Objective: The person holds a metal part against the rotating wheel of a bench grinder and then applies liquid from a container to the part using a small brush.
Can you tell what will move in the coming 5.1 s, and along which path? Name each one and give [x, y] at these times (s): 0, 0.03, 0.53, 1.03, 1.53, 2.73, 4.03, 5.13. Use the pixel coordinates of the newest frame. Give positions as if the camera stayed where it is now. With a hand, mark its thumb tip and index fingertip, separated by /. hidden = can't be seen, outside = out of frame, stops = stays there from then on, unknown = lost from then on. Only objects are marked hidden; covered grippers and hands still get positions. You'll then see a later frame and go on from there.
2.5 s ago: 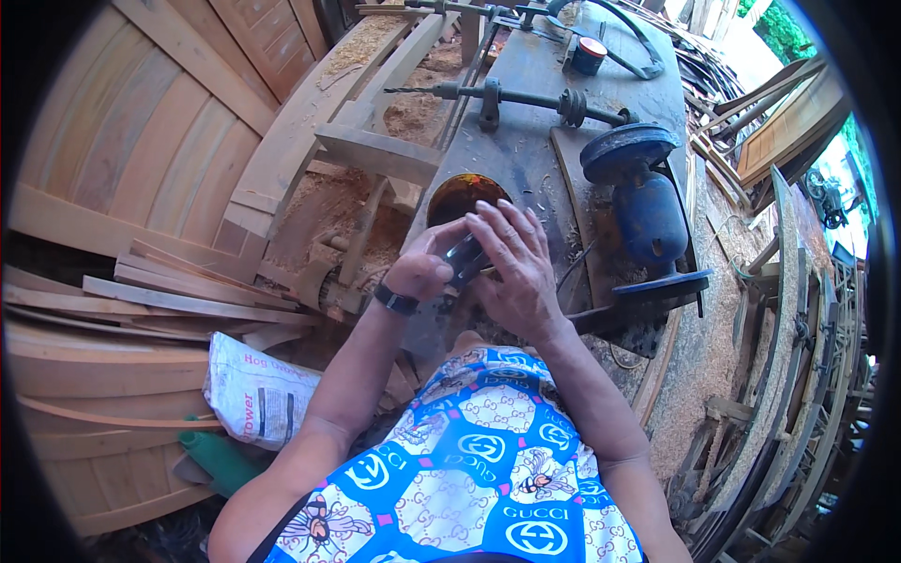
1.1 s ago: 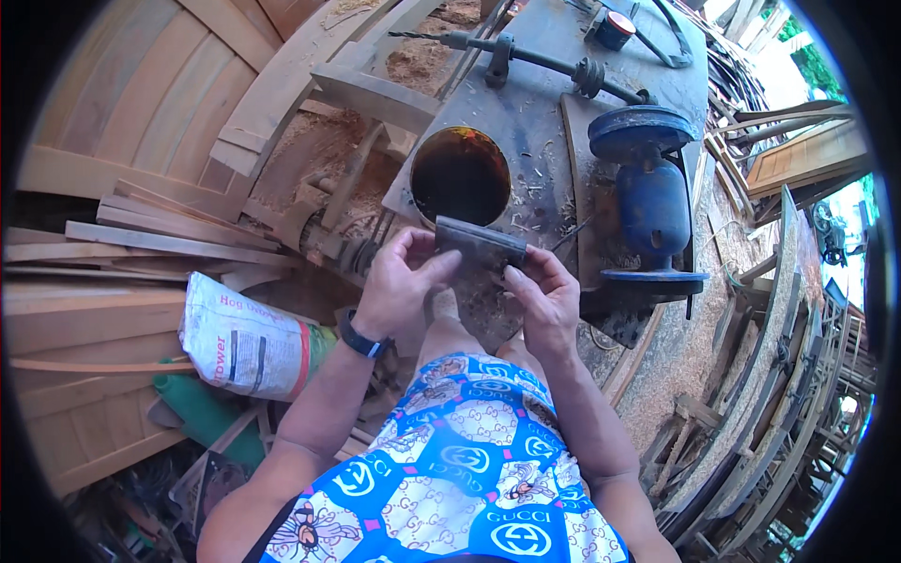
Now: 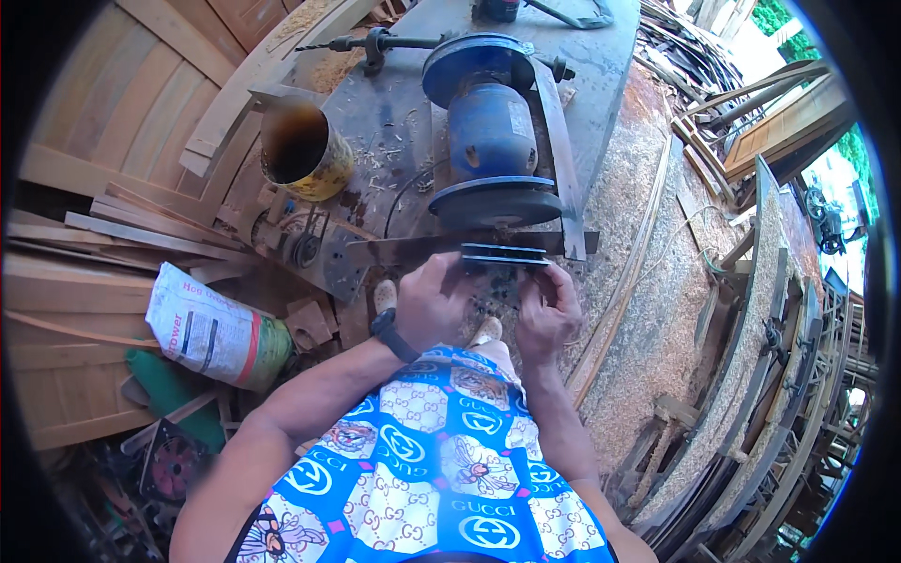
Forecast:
dark rectangular metal blade holder: [503, 256] [502, 254] [504, 240] [510, 225] [517, 223] [519, 218] [499, 216] [464, 221]
left hand: [476, 278]/[467, 257] [477, 275]/[467, 254] [478, 254]/[466, 244] [486, 242]/[469, 233] [492, 239]/[475, 233] [494, 236]/[477, 229] [475, 234]/[458, 235] [438, 236]/[425, 243]
right hand: [526, 277]/[542, 262] [526, 274]/[541, 260] [529, 256]/[540, 243] [533, 243]/[547, 229] [541, 237]/[552, 226] [541, 233]/[551, 222] [527, 234]/[541, 218] [493, 237]/[506, 221]

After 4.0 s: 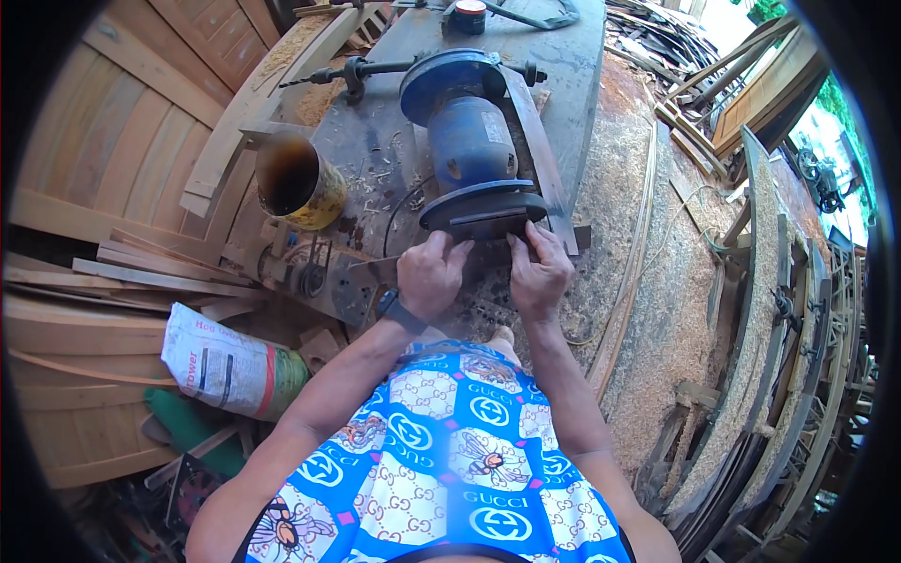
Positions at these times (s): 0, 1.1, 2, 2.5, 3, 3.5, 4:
dark rectangular metal blade holder: [489, 224] [456, 232] [469, 228] [496, 223] [509, 222] [505, 225] [487, 226]
left hand: [467, 243]/[452, 246] [433, 250]/[423, 258] [447, 246]/[433, 254] [473, 242]/[458, 247] [488, 242]/[471, 243] [486, 246]/[469, 246] [468, 247]/[451, 247]
right hand: [518, 237]/[530, 220] [485, 244]/[495, 227] [498, 241]/[510, 225] [522, 239]/[533, 222] [533, 237]/[542, 221] [529, 239]/[540, 222] [516, 240]/[527, 223]

